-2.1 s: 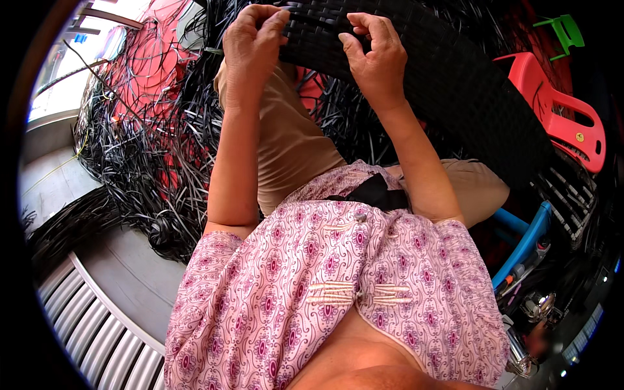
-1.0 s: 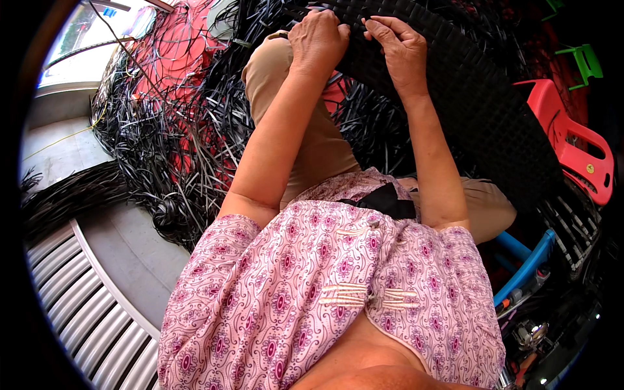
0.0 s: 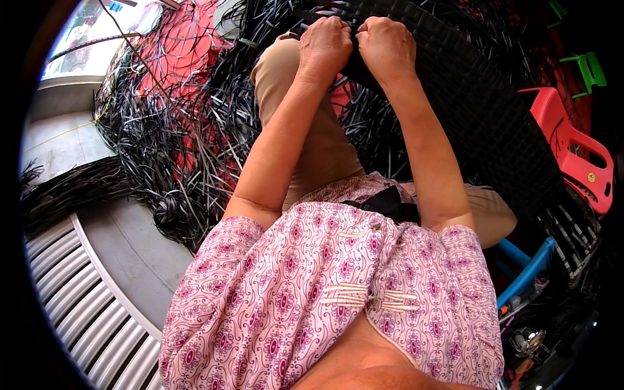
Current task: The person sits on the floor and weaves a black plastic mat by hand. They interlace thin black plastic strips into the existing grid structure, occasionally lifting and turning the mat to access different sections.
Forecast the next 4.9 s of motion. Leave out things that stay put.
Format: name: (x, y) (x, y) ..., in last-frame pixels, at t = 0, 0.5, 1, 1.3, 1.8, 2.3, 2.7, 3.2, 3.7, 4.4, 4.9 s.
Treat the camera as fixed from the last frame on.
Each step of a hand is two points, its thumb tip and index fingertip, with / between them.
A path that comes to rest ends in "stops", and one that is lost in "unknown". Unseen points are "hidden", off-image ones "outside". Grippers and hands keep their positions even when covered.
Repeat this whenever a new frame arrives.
black woven plastic mat: (460, 95) (458, 95) (459, 92) (460, 89) (461, 87) (459, 87) (457, 88) (454, 95) (460, 99) (454, 96) (467, 105)
left hand: (347, 28)/(341, 27) (348, 33)/(343, 28) (348, 33)/(342, 29) (350, 32)/(345, 30) (347, 24)/(343, 19) (324, 17)/(324, 12) (330, 23)/(324, 22) (317, 16)/(316, 19) (292, 9)/(291, 12) (282, 5)/(281, 8) (293, 2)/(290, 4)
right hand: (361, 32)/(364, 31) (365, 31)/(369, 31) (359, 29)/(365, 29) (358, 28)/(362, 21) (351, 36)/(361, 23) (376, 64)/(384, 44) (374, 74)/(380, 54) (374, 74)/(381, 59) (378, 73)/(385, 61) (421, 84)/(433, 76) (544, 205)/(538, 206)

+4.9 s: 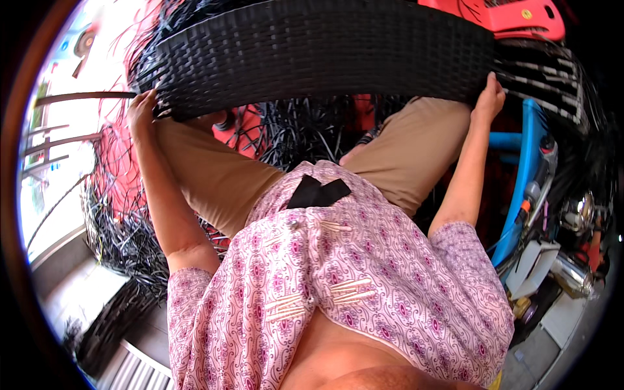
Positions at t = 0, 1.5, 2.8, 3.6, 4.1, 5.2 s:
black woven plastic mat: (322, 49) (333, 59) (325, 46) (322, 66) (296, 56) (275, 56)
left hand: (152, 89)/(153, 91) (402, 110)/(415, 83) (451, 53)/(424, 19) (381, 32)/(351, 3) (357, 2)/outside (272, 4)/outside
right hand: (491, 72)/(489, 77) (444, 100)/(445, 97) (426, 91)/(461, 87) (430, 99)/(455, 92) (434, 95)/(454, 87) (438, 101)/(451, 96)

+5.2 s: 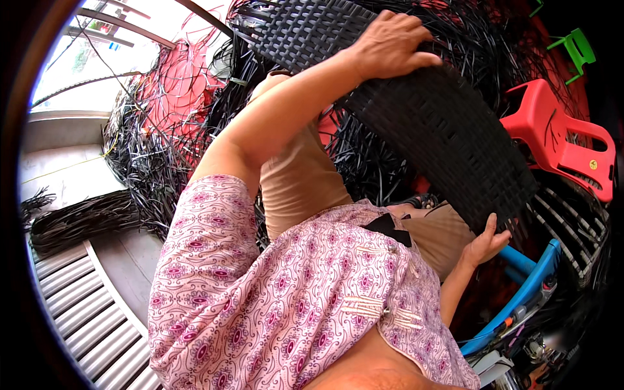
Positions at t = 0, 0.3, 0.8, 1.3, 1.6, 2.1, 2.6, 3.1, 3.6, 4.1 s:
black woven plastic mat: (405, 102) (400, 94) (397, 97) (392, 94) (387, 89) (386, 83) (375, 85) (380, 85) (397, 89) (434, 117)
left hand: (437, 63)/(426, 40) (394, 40)/(379, 17) (402, 42)/(380, 20) (347, 11)/(334, 0) (347, 11)/(328, 2) outside outside outside (412, 37)/(404, 24) (435, 50)/(420, 41)
right hand: (497, 214)/(507, 213) (496, 215)/(510, 214) (496, 221)/(506, 219) (499, 220)/(503, 218) (500, 222)/(500, 221) (505, 229)/(496, 230) (504, 227)/(498, 227) (502, 228)/(507, 223) (504, 218)/(502, 216) (505, 210)/(506, 207)

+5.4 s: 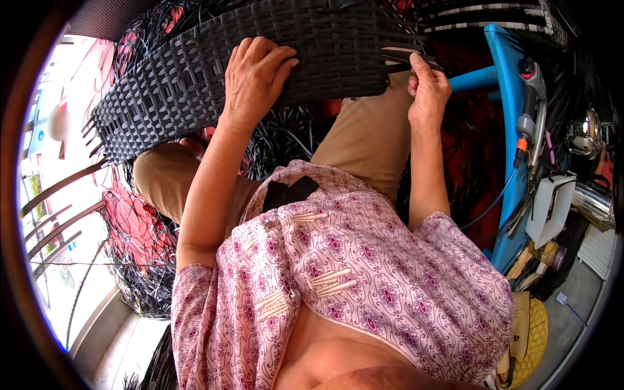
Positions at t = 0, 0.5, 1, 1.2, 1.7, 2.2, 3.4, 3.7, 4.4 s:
left hand: (294, 61)/(291, 52) (296, 54)/(290, 50) (293, 50)/(289, 48) (296, 51)/(295, 46) (322, 74)/(328, 55) (343, 78)/(348, 55) (360, 81)/(357, 63) (358, 82)/(357, 62) (357, 87)/(355, 69)
right hand: (414, 55)/(417, 64) (410, 70)/(408, 78) (409, 66)/(412, 72) (410, 66)/(411, 69) (413, 48)/(414, 44) (414, 30)/(406, 26) (425, 39)/(417, 35) (432, 29)/(440, 15) (300, 9)/outside

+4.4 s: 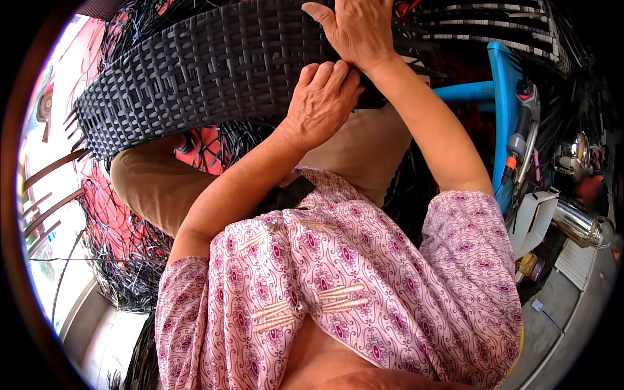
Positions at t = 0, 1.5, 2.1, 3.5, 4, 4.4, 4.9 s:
black woven plastic mat: (234, 63) (240, 60) (239, 66) (220, 71) (219, 66) (217, 69) (214, 69)
left hand: (355, 92)/(356, 74) (363, 87)/(361, 66) (363, 88)/(362, 57) (307, 81)/(303, 49) (300, 88)/(293, 56) (302, 89)/(292, 60) (298, 95)/(287, 63)
right hand: (308, 4)/outside (392, 54)/(401, 52) (407, 42)/(412, 38) (326, 69)/(321, 54) (322, 69)/(318, 55) (316, 66)/(320, 57) (317, 65)/(318, 56)

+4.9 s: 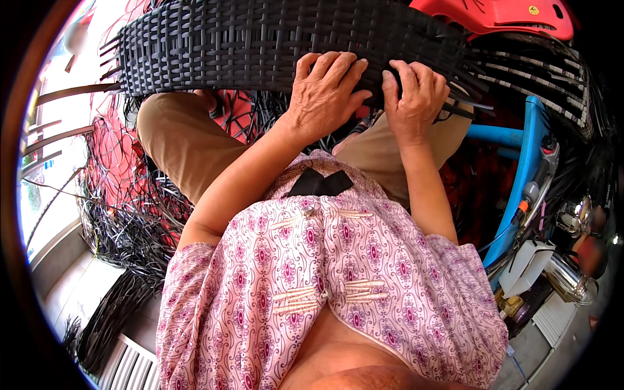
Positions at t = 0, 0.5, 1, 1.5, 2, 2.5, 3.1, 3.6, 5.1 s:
black woven plastic mat: (293, 41) (303, 43) (296, 40) (285, 41) (282, 42) (277, 46) (264, 49) (258, 44) (247, 51)
left hand: (365, 93)/(367, 61) (359, 77)/(357, 50) (353, 71)/(343, 47) (321, 70)/(307, 45) (303, 68)/(285, 44) (291, 70)/(276, 46) (278, 67)/(257, 42) (255, 66)/(234, 44) (190, 70)/(166, 66)

